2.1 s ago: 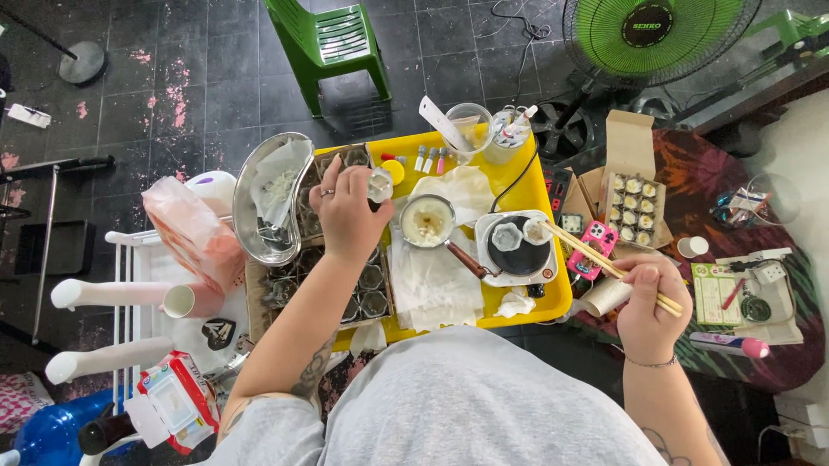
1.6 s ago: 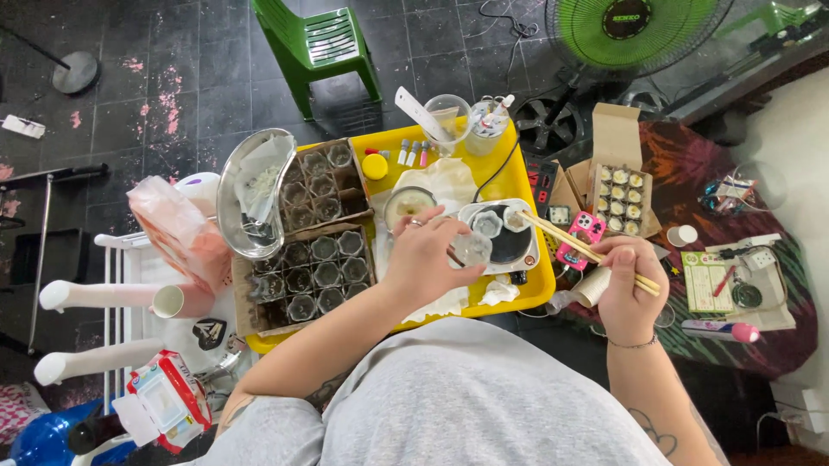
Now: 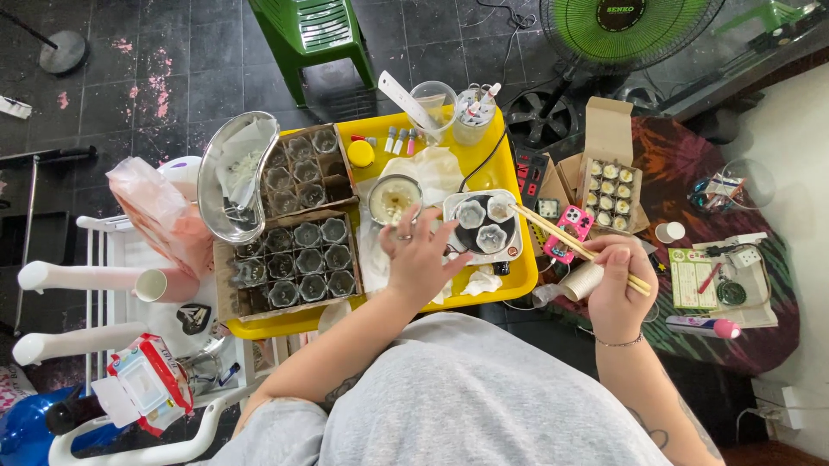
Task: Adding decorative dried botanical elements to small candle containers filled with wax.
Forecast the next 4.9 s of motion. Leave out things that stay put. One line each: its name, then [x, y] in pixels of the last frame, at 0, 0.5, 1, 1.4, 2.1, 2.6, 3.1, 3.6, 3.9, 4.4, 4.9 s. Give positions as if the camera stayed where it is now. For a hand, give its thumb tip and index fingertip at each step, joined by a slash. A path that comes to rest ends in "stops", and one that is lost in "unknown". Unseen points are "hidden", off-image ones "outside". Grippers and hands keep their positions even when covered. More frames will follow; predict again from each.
pair of wooden chopsticks: [582, 247] [558, 248] [534, 260] [521, 288] [543, 262] [555, 254] [558, 258] [538, 259] [524, 261] [451, 197] [411, 204]
left hand: [469, 259]/[456, 229] [397, 276]/[383, 259] [390, 288]/[375, 261] [382, 287]/[375, 267] [394, 238]/[443, 262] [483, 310]/[476, 290] [467, 300]/[463, 300] [461, 296]/[453, 295] [458, 305]/[445, 286] [442, 249]/[450, 256] [450, 259]/[457, 260]
right hand: [623, 247]/[599, 259] [584, 241]/[568, 256] [570, 272]/[553, 272] [549, 306]/[544, 303] [596, 276]/[570, 273] [613, 259]/[583, 265] [618, 265]/[584, 271] [586, 262]/[561, 272] [561, 262]/[543, 270] [457, 185]/[458, 197] [412, 203]/[414, 204]

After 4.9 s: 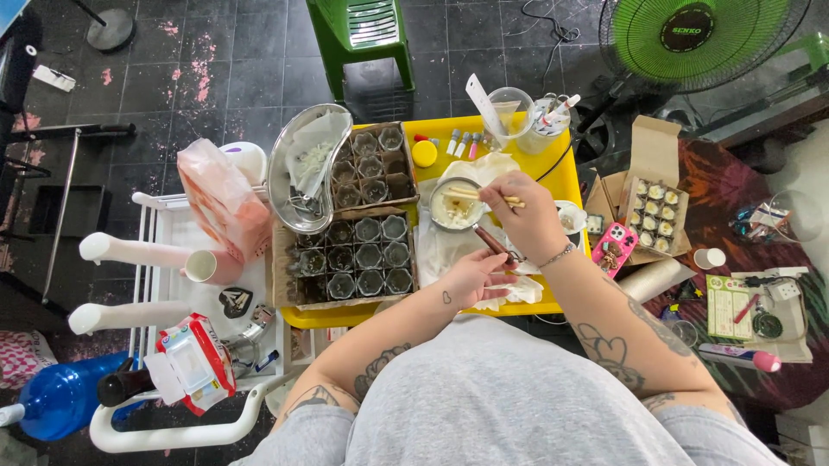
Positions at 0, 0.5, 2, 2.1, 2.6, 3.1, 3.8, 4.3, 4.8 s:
pair of wooden chopsticks: [483, 195] [461, 222] [493, 204] [495, 213] [498, 204] [493, 205] [486, 198] [482, 198] [485, 191]
right hand: [486, 195]/[485, 196] [451, 230]/[458, 230] [490, 197]/[499, 207] [489, 204]/[501, 215] [501, 188]/[502, 202] [496, 194]/[499, 207] [484, 185]/[491, 200] [478, 190]/[487, 198] [481, 182]/[492, 193]

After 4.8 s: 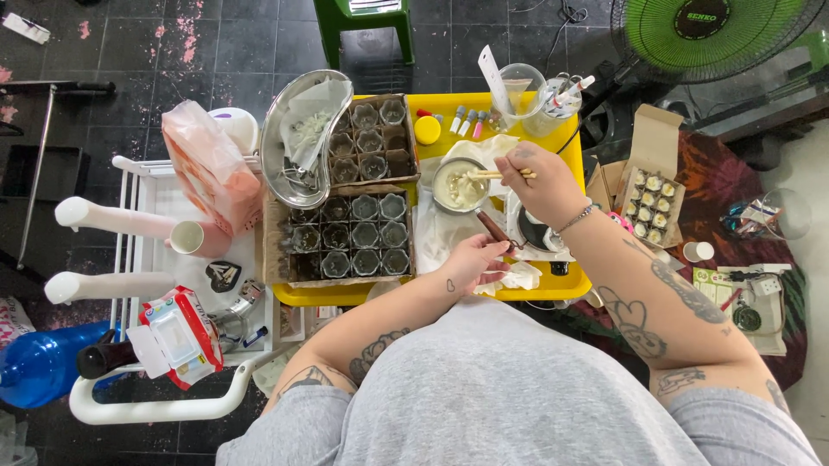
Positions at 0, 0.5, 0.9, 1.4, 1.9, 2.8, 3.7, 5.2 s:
pair of wooden chopsticks: [500, 175] [501, 177] [508, 166] [503, 179] [494, 162] [497, 169] [469, 167] [483, 183]
right hand: [497, 165]/[506, 178] [494, 167]/[503, 179] [506, 154]/[513, 165] [507, 160]/[507, 176] [489, 150]/[497, 161] [493, 161]/[501, 167] [462, 157]/[469, 163] [467, 185]/[479, 187]

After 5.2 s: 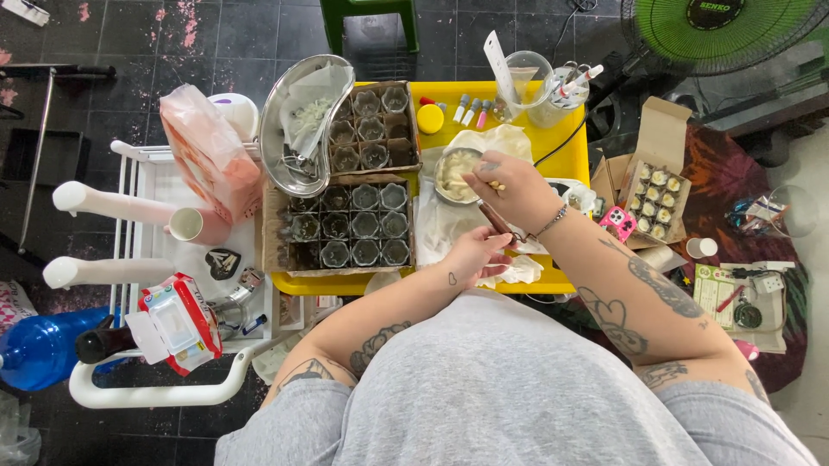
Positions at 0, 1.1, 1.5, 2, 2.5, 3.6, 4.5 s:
pair of wooden chopsticks: [483, 180] [500, 174] [509, 203] [506, 209] [469, 223] [473, 224] [492, 239]
left hand: [507, 236]/[509, 237] [507, 236]/[509, 238] [509, 237]/[510, 237] [506, 236]/[509, 234] [452, 247]/[461, 240] [396, 240]/[404, 236] [394, 239]/[403, 237]
right hand: [466, 181]/[478, 184] [495, 169]/[508, 178] [513, 203]/[511, 206] [509, 218]/[511, 217] [485, 264]/[457, 244] [474, 273]/[458, 255] [495, 259]/[501, 250]

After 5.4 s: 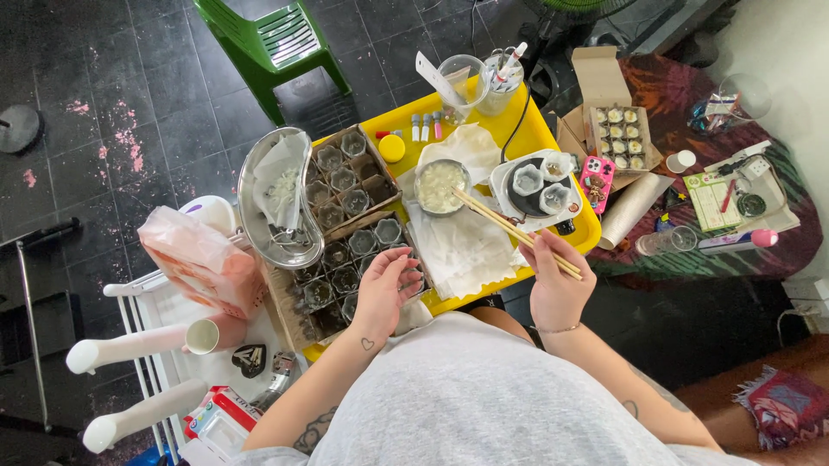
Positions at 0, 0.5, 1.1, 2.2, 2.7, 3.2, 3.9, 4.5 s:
pair of wooden chopsticks: [517, 233] [504, 218] [470, 253] [460, 219] [463, 237] [484, 226] [460, 238] [444, 210]
left hand: [402, 257]/[408, 251] [402, 256]/[407, 250] [461, 239]/[473, 237] [406, 266]/[421, 261] [395, 265]/[410, 259] [396, 266]/[409, 261] [385, 278]/[396, 271] [382, 276]/[395, 270]
right hand: [543, 243]/[542, 231] [514, 232]/[514, 217] [462, 298]/[474, 274] [471, 271]/[447, 255] [483, 281]/[461, 271] [493, 249]/[490, 249] [472, 269]/[459, 273] [453, 259]/[434, 258]

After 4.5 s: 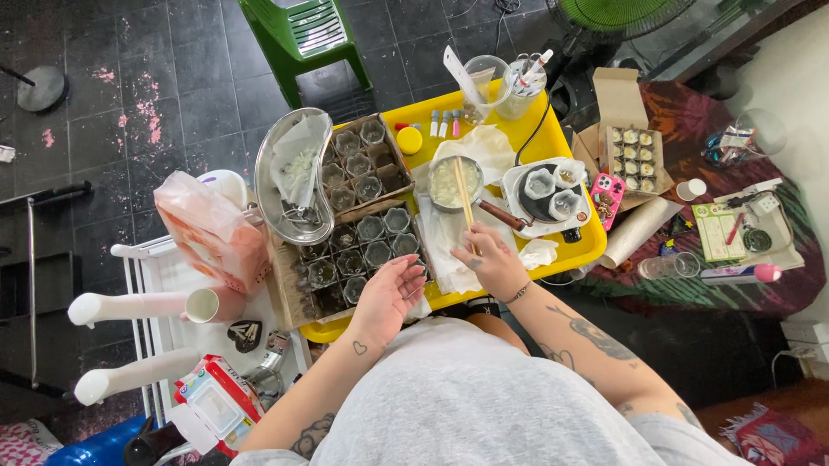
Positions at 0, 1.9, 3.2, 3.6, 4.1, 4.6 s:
pair of wooden chopsticks: [466, 207] [481, 243] [624, 192] [670, 151] [636, 147] [633, 146]
left hand: [400, 263]/[412, 258] [397, 259]/[408, 254] [405, 248]/[414, 242] [472, 227]/[475, 220] [590, 193]/[570, 165] [581, 191]/[560, 168]
right hand: [469, 256]/[451, 252] [494, 294]/[474, 288] [657, 196]/[660, 196] [700, 121]/[693, 144] [617, 144]/[632, 145] [618, 144]/[629, 145]

